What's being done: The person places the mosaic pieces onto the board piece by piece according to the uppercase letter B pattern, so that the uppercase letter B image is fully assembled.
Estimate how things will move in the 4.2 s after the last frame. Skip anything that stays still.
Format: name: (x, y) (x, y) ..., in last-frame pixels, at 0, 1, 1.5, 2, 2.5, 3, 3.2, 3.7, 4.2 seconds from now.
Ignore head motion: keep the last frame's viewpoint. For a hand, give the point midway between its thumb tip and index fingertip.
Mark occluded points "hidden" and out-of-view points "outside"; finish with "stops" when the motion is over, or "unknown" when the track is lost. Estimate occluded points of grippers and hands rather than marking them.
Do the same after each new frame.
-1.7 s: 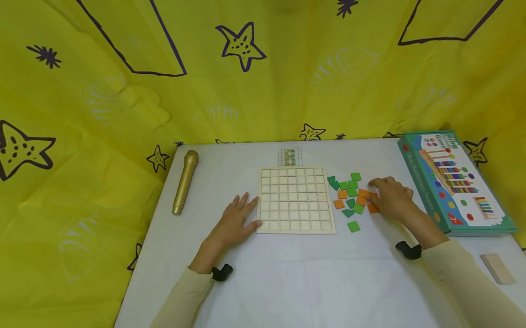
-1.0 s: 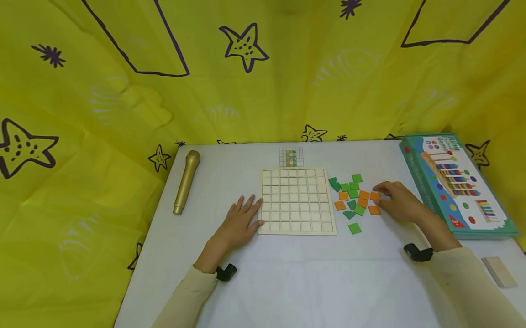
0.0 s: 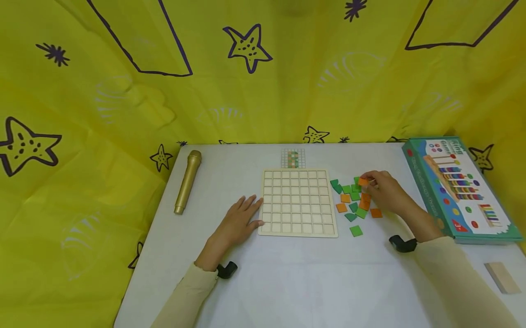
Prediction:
orange square tile: (363, 182) (291, 182) (285, 182) stops
right hand: (367, 182) (294, 181) (289, 185) (289, 184) (312, 177) (362, 174) (364, 179) (359, 176) (360, 174)

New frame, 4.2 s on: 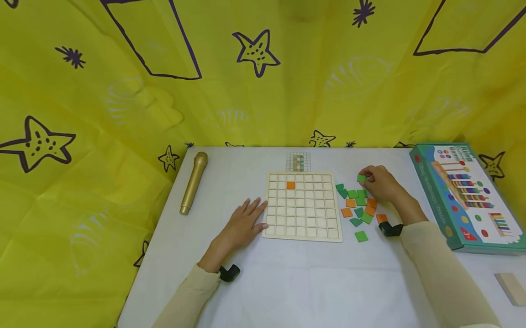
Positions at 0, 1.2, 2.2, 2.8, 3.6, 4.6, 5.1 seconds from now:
light green square tile: (362, 179) (312, 181) (300, 186) stops
dark green quarter-circle tile: (339, 188) (339, 188) (339, 188) (340, 186) (341, 184) (343, 180) (326, 181)
right hand: (366, 179) (315, 182) (304, 187) (331, 179) (344, 183) (344, 180) (327, 181)

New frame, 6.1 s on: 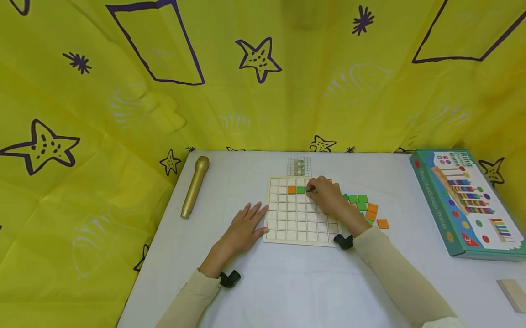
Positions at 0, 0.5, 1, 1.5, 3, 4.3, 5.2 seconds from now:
light green square tile: (362, 199) (362, 199) (362, 198) (361, 197) (321, 184) (291, 197) (292, 198)
right hand: (311, 193) (314, 193) (347, 187) (369, 192) (323, 184) (296, 201) (373, 197)

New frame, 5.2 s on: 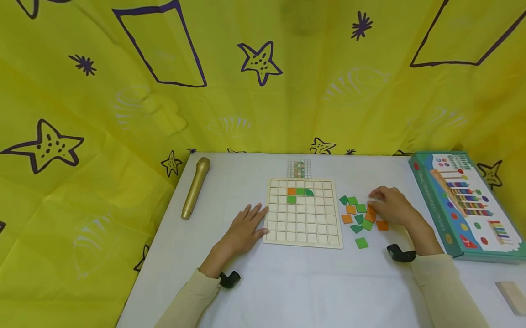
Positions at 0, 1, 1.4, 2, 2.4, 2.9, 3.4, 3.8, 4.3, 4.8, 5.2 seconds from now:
orange square tile: (372, 210) (372, 200) (367, 193) (321, 195) (311, 199) stops
right hand: (372, 199) (376, 200) (372, 193) (324, 195) (314, 201) (315, 201) (319, 199) (353, 198) (378, 212) (375, 210) (374, 206)

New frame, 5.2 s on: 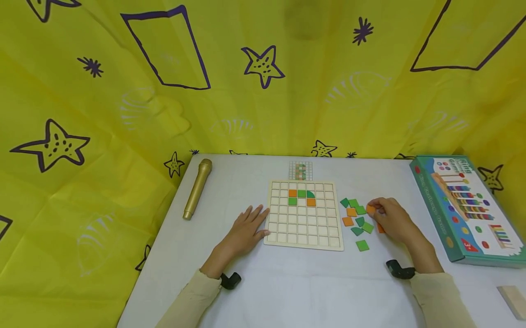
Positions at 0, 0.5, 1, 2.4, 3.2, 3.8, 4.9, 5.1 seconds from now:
orange square tile: (371, 210) (341, 199) (299, 209) (292, 210) stops
light green square tile: (353, 203) (353, 203) (353, 203) (353, 203) (356, 201) (358, 200) (328, 197) (312, 206)
right hand: (375, 209) (345, 199) (300, 209) (309, 205) (359, 201) (362, 198) (332, 199) (316, 206)

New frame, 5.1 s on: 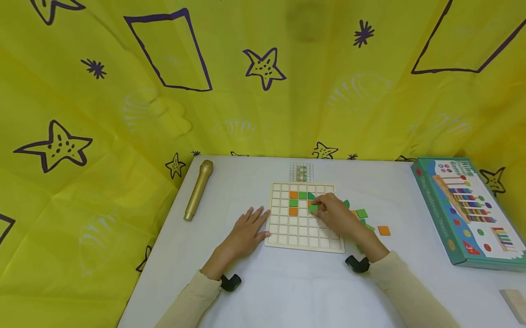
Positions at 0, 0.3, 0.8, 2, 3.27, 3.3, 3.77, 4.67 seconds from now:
light green square tile: (313, 208) (306, 211) stops
dark green quarter-circle tile: (346, 203) (346, 203) (346, 203) (346, 202) (330, 206) (328, 207) (315, 211) (312, 212)
right hand: (317, 208) (309, 212) (307, 214) (347, 204) (331, 208) (329, 209) (315, 215) (317, 214)

